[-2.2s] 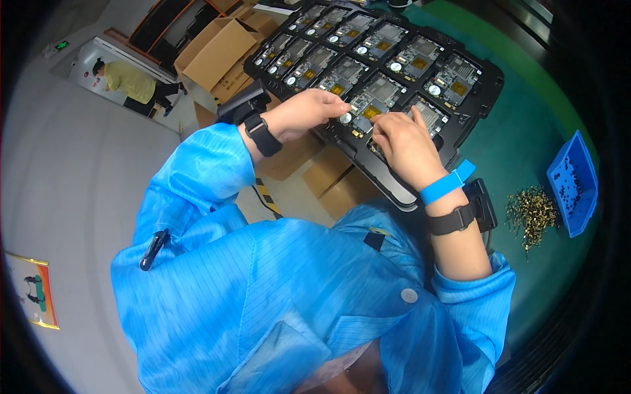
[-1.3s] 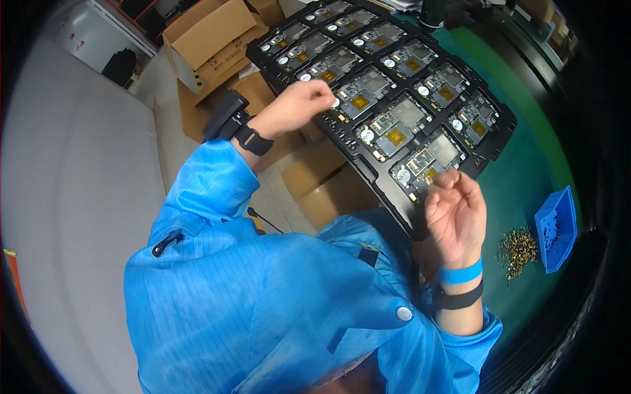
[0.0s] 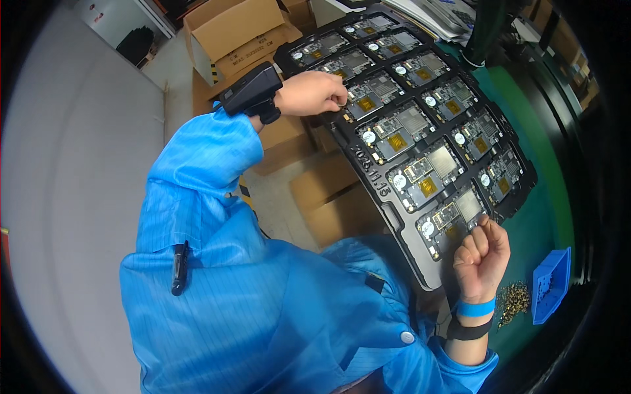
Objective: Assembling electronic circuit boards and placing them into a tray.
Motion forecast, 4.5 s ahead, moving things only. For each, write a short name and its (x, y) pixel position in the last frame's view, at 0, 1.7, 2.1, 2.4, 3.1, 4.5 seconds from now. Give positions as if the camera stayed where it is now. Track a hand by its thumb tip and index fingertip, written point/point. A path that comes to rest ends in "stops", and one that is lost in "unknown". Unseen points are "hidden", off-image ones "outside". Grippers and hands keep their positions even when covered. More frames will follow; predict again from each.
left hand: (336, 107)/(338, 103) (304, 81)/(299, 75) (325, 100)/(315, 95) (327, 101)/(315, 94) (312, 95)/(309, 93) (422, 182)/(425, 184)
right hand: (493, 221)/(486, 219) (426, 213)/(430, 211) (424, 211)/(429, 210) (425, 209)/(429, 209) (425, 206)/(428, 209) (452, 200)/(444, 203)

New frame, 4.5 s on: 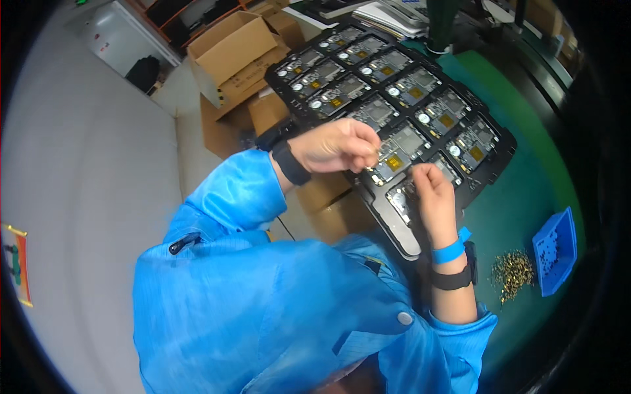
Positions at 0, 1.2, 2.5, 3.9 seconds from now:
left hand: (373, 151)/(378, 154) (284, 75)/(286, 72) (277, 80)/(272, 80) (274, 78)/(269, 80)
right hand: (416, 170)/(412, 175) (501, 200)/(499, 207) (443, 204)/(445, 213) (427, 193)/(431, 197)

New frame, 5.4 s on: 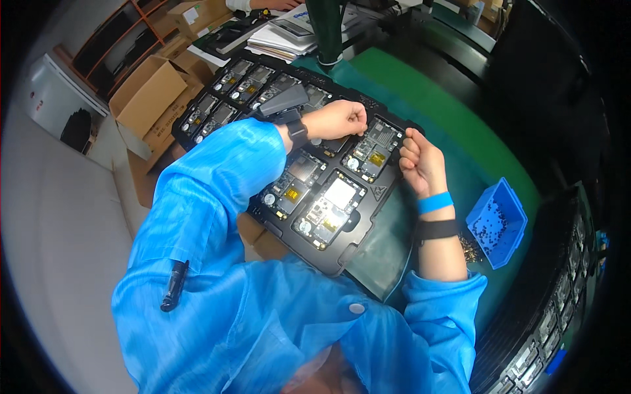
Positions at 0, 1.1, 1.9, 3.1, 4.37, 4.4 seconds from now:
left hand: (363, 128)/(360, 128) (376, 135)/(377, 130) (360, 125)/(365, 116) (335, 168)/(344, 159) (345, 163)/(342, 161) (344, 162)/(342, 160)
right hand: (414, 130)/(407, 131) (369, 160)/(370, 164) (353, 183)/(355, 187) (337, 204)/(340, 205) stops

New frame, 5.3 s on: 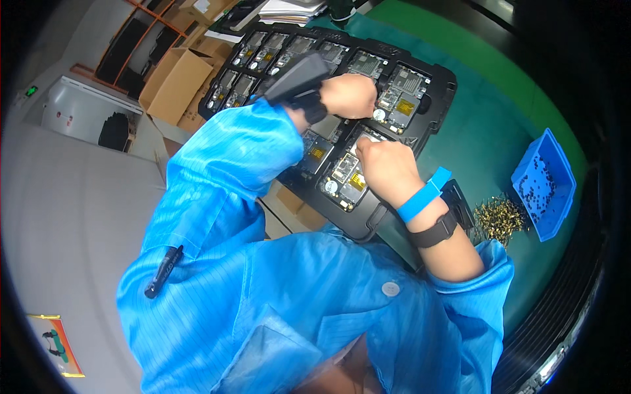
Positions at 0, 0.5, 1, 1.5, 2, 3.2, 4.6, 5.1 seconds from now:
left hand: (366, 112)/(362, 110) (374, 141)/(371, 141) (387, 179)/(396, 168) (353, 132)/(355, 122) (337, 119)/(340, 107) (329, 95)/(332, 91) (328, 97)/(332, 94) (324, 99)/(331, 99)
right hand: (361, 154)/(366, 155) (373, 129)/(367, 141) (402, 140)/(381, 145) (558, 164)/(554, 162) (537, 171)/(551, 154) (360, 113)/(352, 99) (353, 118)/(351, 102) (351, 118)/(350, 101)

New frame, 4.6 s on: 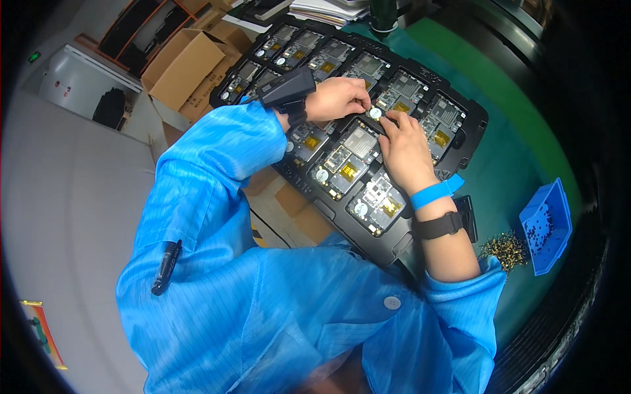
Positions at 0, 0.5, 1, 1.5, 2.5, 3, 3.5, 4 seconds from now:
left hand: (360, 111)/(365, 108) (356, 113)/(362, 113) (349, 109)/(352, 107) (360, 113)/(364, 108) (325, 75)/(326, 70) (329, 89)/(331, 86) (328, 91)/(327, 91) (328, 94)/(328, 93)

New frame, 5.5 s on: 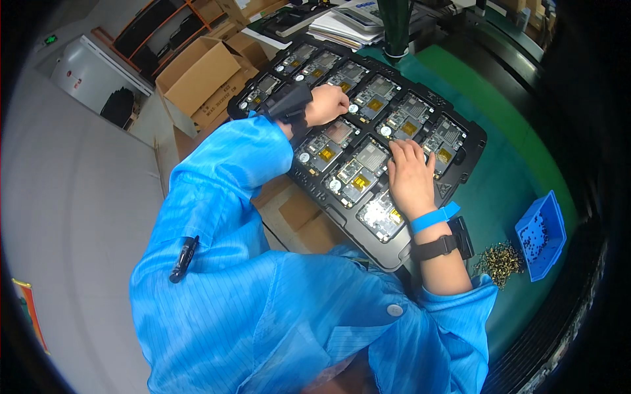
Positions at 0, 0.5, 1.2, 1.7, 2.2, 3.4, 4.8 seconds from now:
left hand: (344, 110)/(344, 107) (344, 111)/(346, 109) (436, 128)/(432, 137) (539, 206)/(543, 203) (343, 92)/(346, 87) (315, 92)/(321, 90) (313, 94)/(316, 93)

